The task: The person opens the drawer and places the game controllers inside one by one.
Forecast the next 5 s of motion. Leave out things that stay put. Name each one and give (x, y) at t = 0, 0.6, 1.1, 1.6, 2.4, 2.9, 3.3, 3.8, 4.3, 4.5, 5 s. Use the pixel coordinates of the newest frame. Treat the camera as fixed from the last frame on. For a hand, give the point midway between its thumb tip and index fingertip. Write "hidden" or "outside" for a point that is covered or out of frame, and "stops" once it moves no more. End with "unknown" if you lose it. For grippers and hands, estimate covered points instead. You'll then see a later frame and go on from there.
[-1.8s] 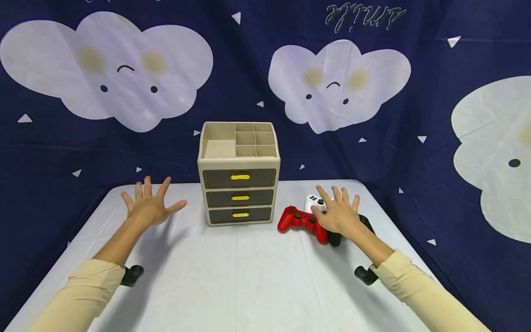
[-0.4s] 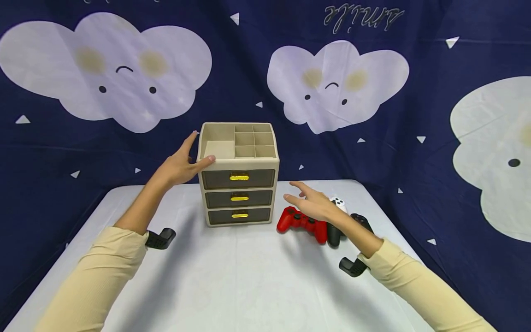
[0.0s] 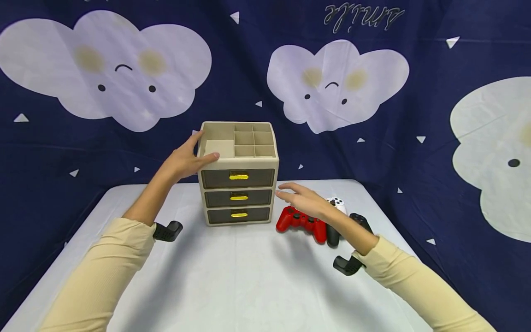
smoky translucent drawer with yellow handle: (238, 178) (238, 178) (238, 178) (238, 178) (238, 178) (238, 182) (238, 187) (238, 194) (238, 200) (237, 202) (238, 205)
right hand: (278, 189) (268, 183) (255, 180) (247, 180) (242, 178) (243, 184) (242, 191) (244, 202) (246, 211) (245, 214) (247, 220)

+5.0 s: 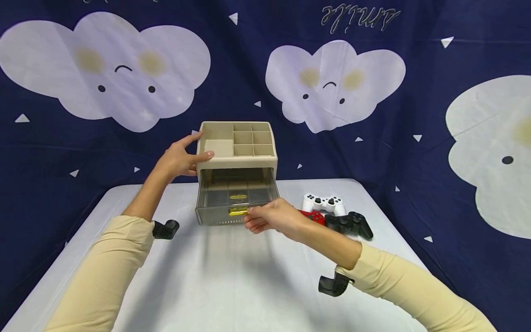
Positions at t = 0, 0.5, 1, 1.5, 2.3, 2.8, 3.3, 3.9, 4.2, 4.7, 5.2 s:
red game controller: (310, 218) (310, 218) (310, 218) (310, 218) (310, 218) (310, 218) (310, 218) (310, 218) (310, 218) (310, 218) (290, 217)
right hand: (246, 218) (247, 219) (260, 202) (283, 186) (310, 189) (317, 193) (312, 203) (310, 212) (307, 213) (306, 216) (305, 220)

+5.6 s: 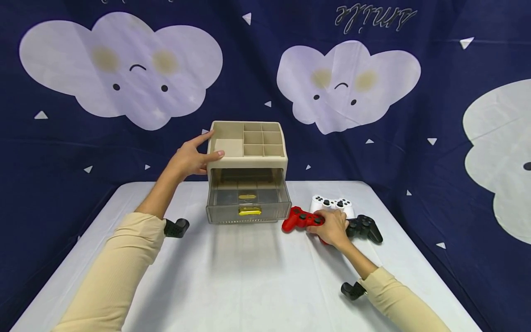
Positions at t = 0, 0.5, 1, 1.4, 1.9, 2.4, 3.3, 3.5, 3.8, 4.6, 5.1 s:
red game controller: (308, 220) (306, 220) (306, 220) (306, 221) (307, 216) (309, 204) (319, 171) (320, 165) (314, 164) (273, 169) (254, 173)
right hand: (312, 223) (313, 221) (312, 223) (311, 224) (311, 219) (314, 206) (325, 175) (326, 167) (320, 166) (278, 169) (258, 174)

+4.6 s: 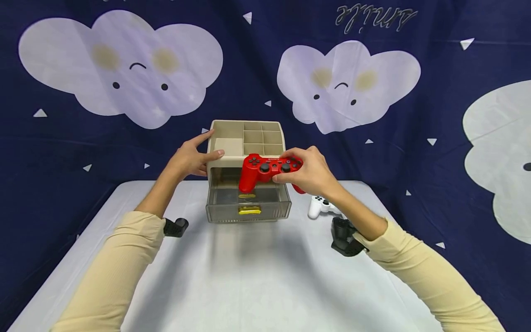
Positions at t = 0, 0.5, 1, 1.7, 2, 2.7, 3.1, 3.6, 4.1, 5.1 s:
red game controller: (273, 169) (255, 173) (249, 180) (247, 184) (246, 184) stops
right hand: (278, 169) (258, 173) (252, 180) (250, 184) stops

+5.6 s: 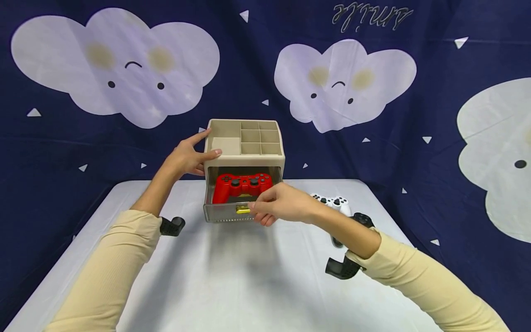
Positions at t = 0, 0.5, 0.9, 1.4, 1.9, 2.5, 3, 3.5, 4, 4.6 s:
smoky translucent drawer with yellow handle: (245, 204) (244, 203) (245, 203) (245, 202) (243, 199) (243, 193) (243, 187) (244, 182) (244, 178) (245, 176)
right hand: (251, 215) (253, 219) (253, 216) (252, 212) (250, 207) (249, 199) (248, 191) (248, 186) (248, 181) (249, 177)

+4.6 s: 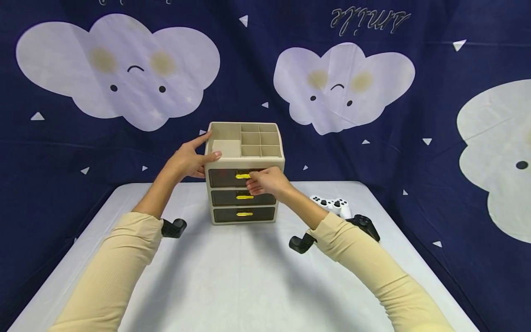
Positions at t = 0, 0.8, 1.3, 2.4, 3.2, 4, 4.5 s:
smoky translucent drawer with yellow handle: (244, 197) (244, 197) (243, 196) (244, 199) (242, 209) (243, 219) (242, 224)
right hand: (248, 178) (249, 186) (252, 198) (249, 203) (248, 216) (249, 229) (249, 237)

